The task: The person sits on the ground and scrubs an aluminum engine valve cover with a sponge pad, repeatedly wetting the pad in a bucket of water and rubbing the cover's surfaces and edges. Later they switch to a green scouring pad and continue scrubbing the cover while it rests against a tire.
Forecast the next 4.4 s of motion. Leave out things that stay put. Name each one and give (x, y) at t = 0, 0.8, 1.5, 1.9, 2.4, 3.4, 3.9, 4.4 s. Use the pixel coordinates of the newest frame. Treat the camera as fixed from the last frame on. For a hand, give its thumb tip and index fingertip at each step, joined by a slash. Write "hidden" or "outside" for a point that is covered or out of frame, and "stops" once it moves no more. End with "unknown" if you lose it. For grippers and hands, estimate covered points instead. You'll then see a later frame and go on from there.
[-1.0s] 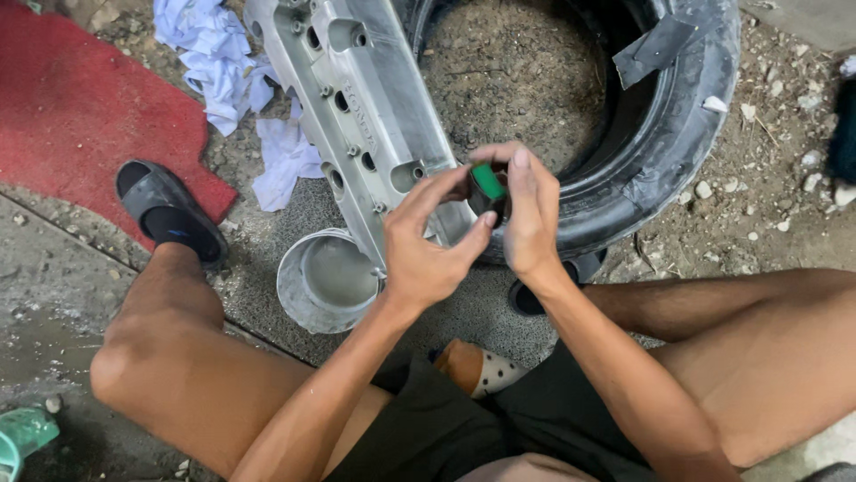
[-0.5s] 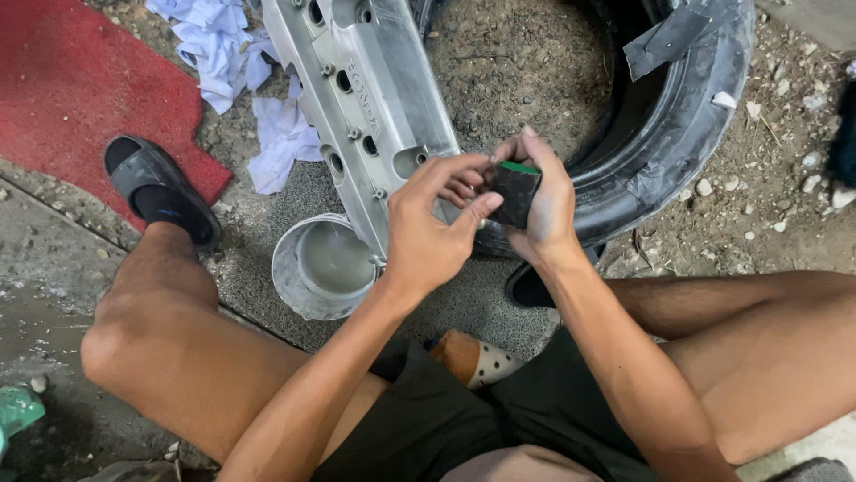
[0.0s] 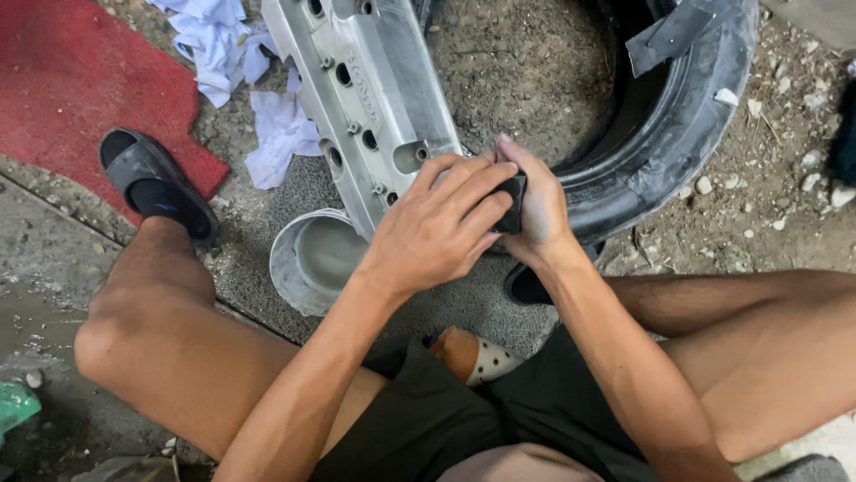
green and black sanding sponge pad: (511, 201) (499, 169) (477, 219) (467, 241) (470, 224) (466, 233) (481, 216) (466, 189)
aluminum engine valve cover: (364, 102) (392, 109) (396, 121) (400, 135) (394, 118) (400, 137) (402, 148) (401, 144)
left hand: (495, 239)/(504, 199) (426, 238)/(434, 159) (432, 165)/(384, 115) (439, 161)/(385, 112) (438, 166)/(369, 112) (440, 161)/(371, 116) (438, 161)/(373, 119) (418, 157)/(370, 124)
right hand: (510, 137)/(490, 157) (487, 160)/(483, 168) (465, 212)/(479, 223) (461, 212)/(475, 222) (460, 210)/(474, 223) (458, 221)/(468, 229) (467, 208)/(480, 218) (451, 190)/(468, 197)

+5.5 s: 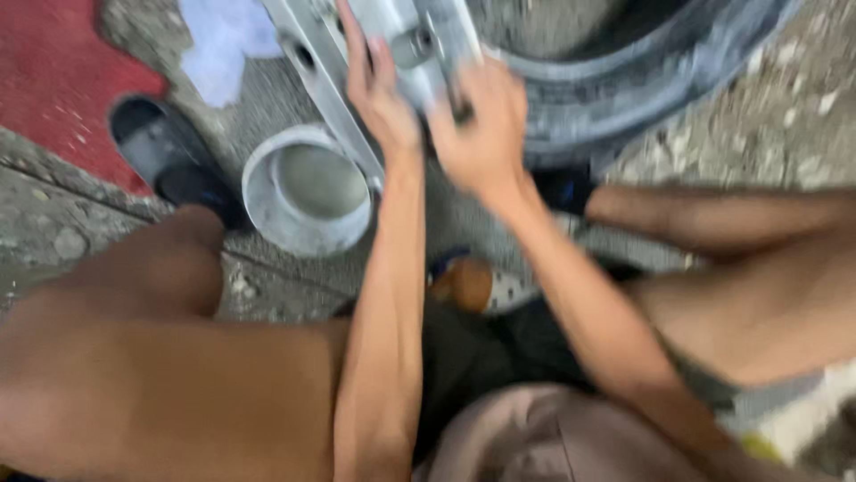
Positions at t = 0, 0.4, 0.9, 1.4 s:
green and black sanding sponge pad: (461, 110) (474, 131) (443, 36) (466, 128)
aluminum engine valve cover: (381, 33) (376, 12) (377, 36) (374, 18)
right hand: (436, 78)/(459, 87) (440, 82)/(457, 66) (427, 45)/(450, 51) (441, 101)/(461, 102)

